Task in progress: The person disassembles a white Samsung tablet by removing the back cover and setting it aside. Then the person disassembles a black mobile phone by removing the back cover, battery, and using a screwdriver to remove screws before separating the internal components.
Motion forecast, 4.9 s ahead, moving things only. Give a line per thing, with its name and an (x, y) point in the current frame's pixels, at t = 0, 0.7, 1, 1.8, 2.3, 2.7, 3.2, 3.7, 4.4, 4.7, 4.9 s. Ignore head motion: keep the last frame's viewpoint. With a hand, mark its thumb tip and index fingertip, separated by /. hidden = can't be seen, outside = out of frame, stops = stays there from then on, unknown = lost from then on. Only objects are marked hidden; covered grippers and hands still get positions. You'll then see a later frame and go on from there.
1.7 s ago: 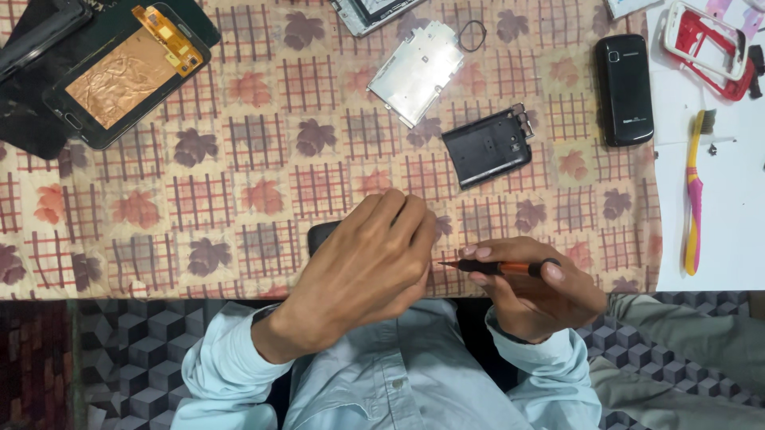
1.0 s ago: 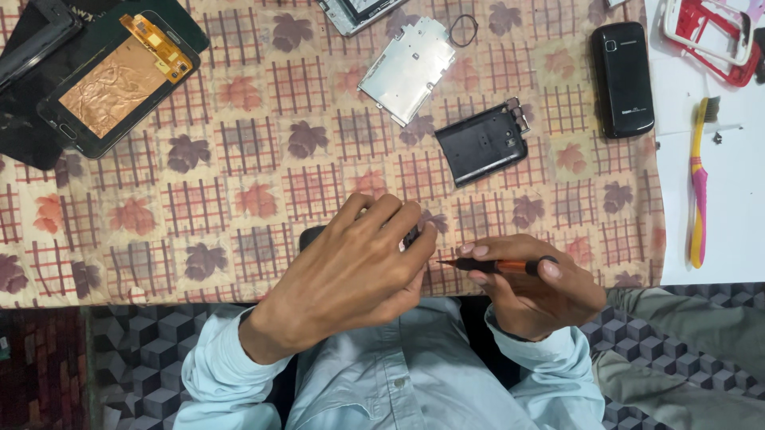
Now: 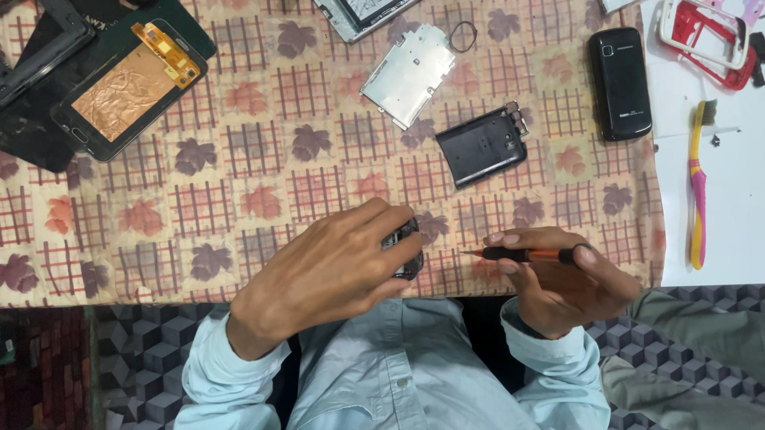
orange and black screwdriver: (528, 254) (660, 209) (652, 141) (605, 117) (591, 122) (615, 123) stops
black phone inner frame with white label: (388, 245) (348, 271) (251, 262) (217, 238) (239, 216) (244, 203) (187, 219) stops
blue circuit board: hidden (370, 249) (370, 249) (370, 249) (370, 249) (370, 249) (355, 254) (356, 263) (362, 229) (370, 219) (365, 219)
left hand: (406, 293)/(420, 235) (380, 294)/(400, 234) (290, 230)/(308, 165) (293, 221)/(279, 144) (296, 209)/(282, 145) (298, 206)/(286, 147) (330, 297)/(316, 235) (329, 300)/(330, 242) (340, 214)/(347, 185) (343, 195)/(353, 150) (343, 203)/(334, 121)
right hand: (513, 255)/(583, 247) (619, 202)/(716, 192) (626, 153)/(699, 96) (593, 123)/(631, 54) (587, 125)/(612, 71) (442, 276)/(441, 232) (377, 296)/(357, 238) (383, 294)/(371, 227) (427, 230)/(397, 200) (430, 199)/(408, 171) (432, 189)/(414, 158)

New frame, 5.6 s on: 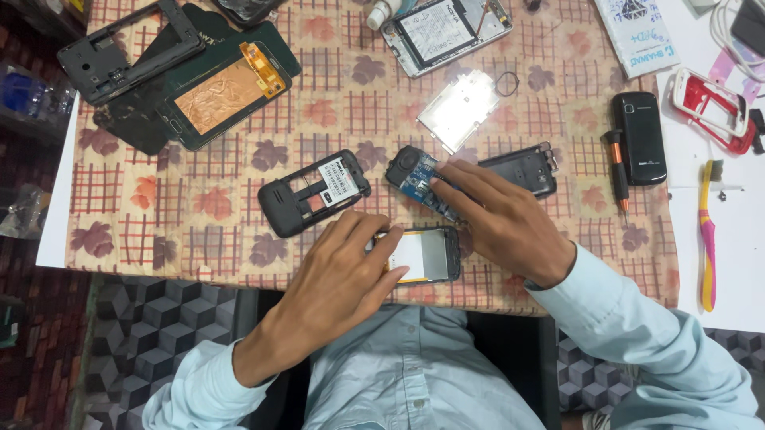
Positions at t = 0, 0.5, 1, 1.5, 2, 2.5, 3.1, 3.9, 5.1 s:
black phone front housing with screen: (412, 256) (410, 260) (406, 265) (447, 243) (477, 224) (467, 259) (420, 290) (437, 308) (406, 267)
left hand: (401, 275)/(395, 229) (384, 303)/(403, 225) (387, 303)/(394, 245) (435, 259)/(420, 170) (383, 212)/(375, 143) (395, 281)/(399, 196) (395, 338)/(403, 256) (404, 365)/(414, 269) (372, 307)/(384, 265)
right hand: (472, 221)/(437, 179) (458, 229)/(437, 203) (416, 304)/(407, 266) (496, 250)/(449, 215) (523, 233)/(464, 199) (459, 294)/(474, 250) (431, 326)/(433, 289) (447, 345)/(461, 307) (415, 308)/(412, 270)

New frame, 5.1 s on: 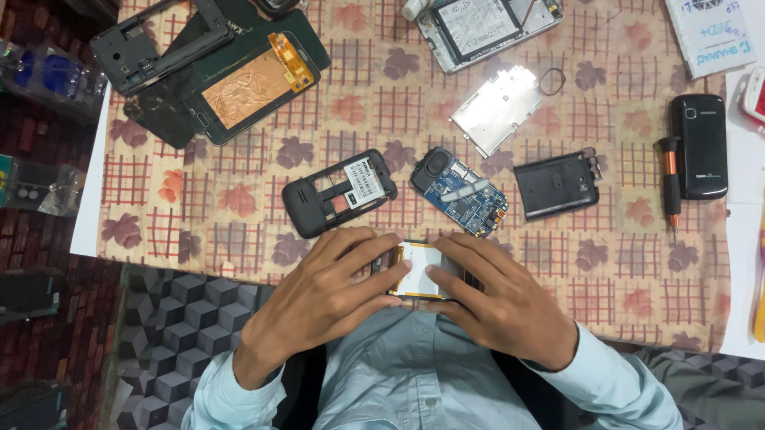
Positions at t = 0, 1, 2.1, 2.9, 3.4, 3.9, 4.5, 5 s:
small grey button strip: (464, 191) (464, 191) (464, 191) (432, 219) (384, 265) (379, 279) (375, 257) (376, 259)
left hand: (390, 306)/(405, 266) (393, 306)/(388, 268) (409, 304)/(403, 273) (403, 302)/(398, 279) (395, 306)/(396, 285) (398, 310)/(400, 291) (388, 304)/(387, 284) (391, 304)/(389, 288)
right hand: (433, 311)/(433, 272) (434, 315)/(437, 275) (461, 284)/(452, 255) (466, 219)/(450, 209) (420, 258)/(398, 252) (414, 264)/(398, 265) (405, 267)/(390, 258) (429, 299)/(394, 262)

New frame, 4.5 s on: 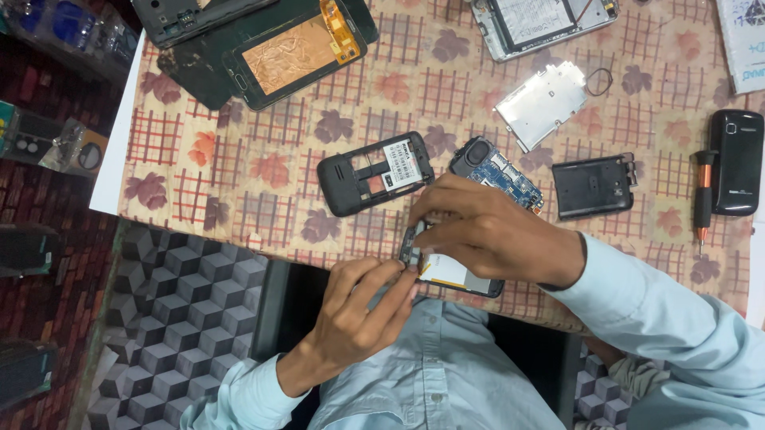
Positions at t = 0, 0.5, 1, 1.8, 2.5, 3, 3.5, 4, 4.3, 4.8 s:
small grey button strip: (416, 242) (414, 245) (418, 246) (413, 240) (416, 242) (416, 246) (412, 255) stops
left hand: (407, 290)/(409, 270) (410, 291)/(410, 274) (411, 290)/(410, 274) (412, 287)/(405, 264) (409, 286)/(406, 253) (409, 294)/(407, 242) (410, 292)/(400, 236) stops
right hand: (432, 254)/(418, 244) (450, 288)/(421, 248) (435, 280)/(422, 248) (436, 271)/(427, 234) (435, 295)/(427, 240) (421, 295)/(422, 243) (411, 283)/(412, 238) stops

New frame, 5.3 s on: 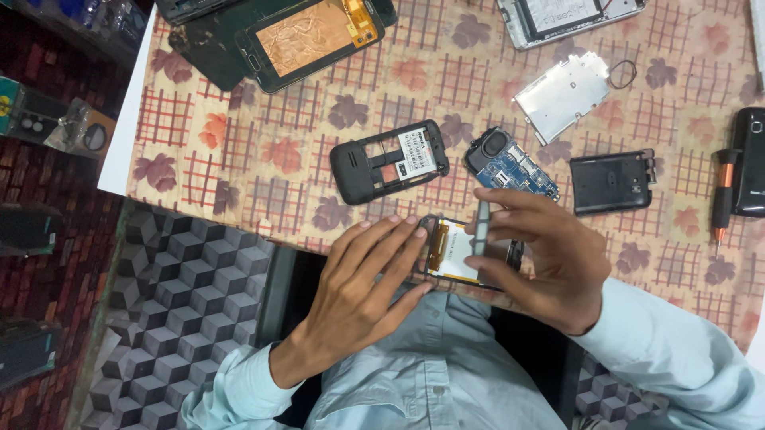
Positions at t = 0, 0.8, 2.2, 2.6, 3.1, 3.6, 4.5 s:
small grey button strip: (482, 227) hidden (427, 235) (423, 237) (425, 235) (427, 227) hidden
left hand: (423, 287)/(415, 233) (403, 271)/(406, 247) (419, 289)/(414, 247) (420, 281)/(416, 266) (413, 282)/(417, 273) (415, 278)/(418, 263) (418, 278)/(422, 233)
right hand: (475, 264)/(497, 220) (469, 246)/(459, 232) (434, 289)/(431, 249) (432, 287)/(433, 249) (441, 300)/(434, 247) (442, 287)/(434, 245) (438, 278)/(432, 245)

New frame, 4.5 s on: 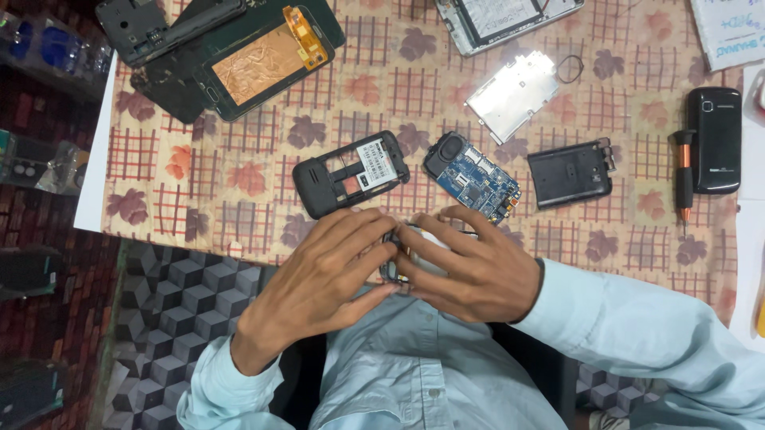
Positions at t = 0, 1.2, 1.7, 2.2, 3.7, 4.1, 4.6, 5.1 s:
blue circuit board: (471, 178) (471, 178) (468, 170) (463, 169) (552, 286) (532, 301) (507, 293) (470, 232)
black phone front housing with screen: (430, 256) (436, 245) (437, 246) (436, 246) (437, 247) (435, 245) (435, 247) (422, 239)
left hand: (391, 291)/(390, 247) (403, 279)/(402, 251) (404, 278)/(408, 249) (405, 276)/(406, 248) (405, 280)/(407, 249) (404, 280)/(407, 247) (408, 279)/(408, 246) (386, 274)/(403, 249)
right hand: (412, 289)/(401, 257) (477, 285)/(471, 258) (475, 233)/(481, 180) (467, 201)/(471, 138) (547, 319)/(561, 315) (530, 334)/(533, 350) (535, 317)/(552, 303) (484, 242)/(490, 182)

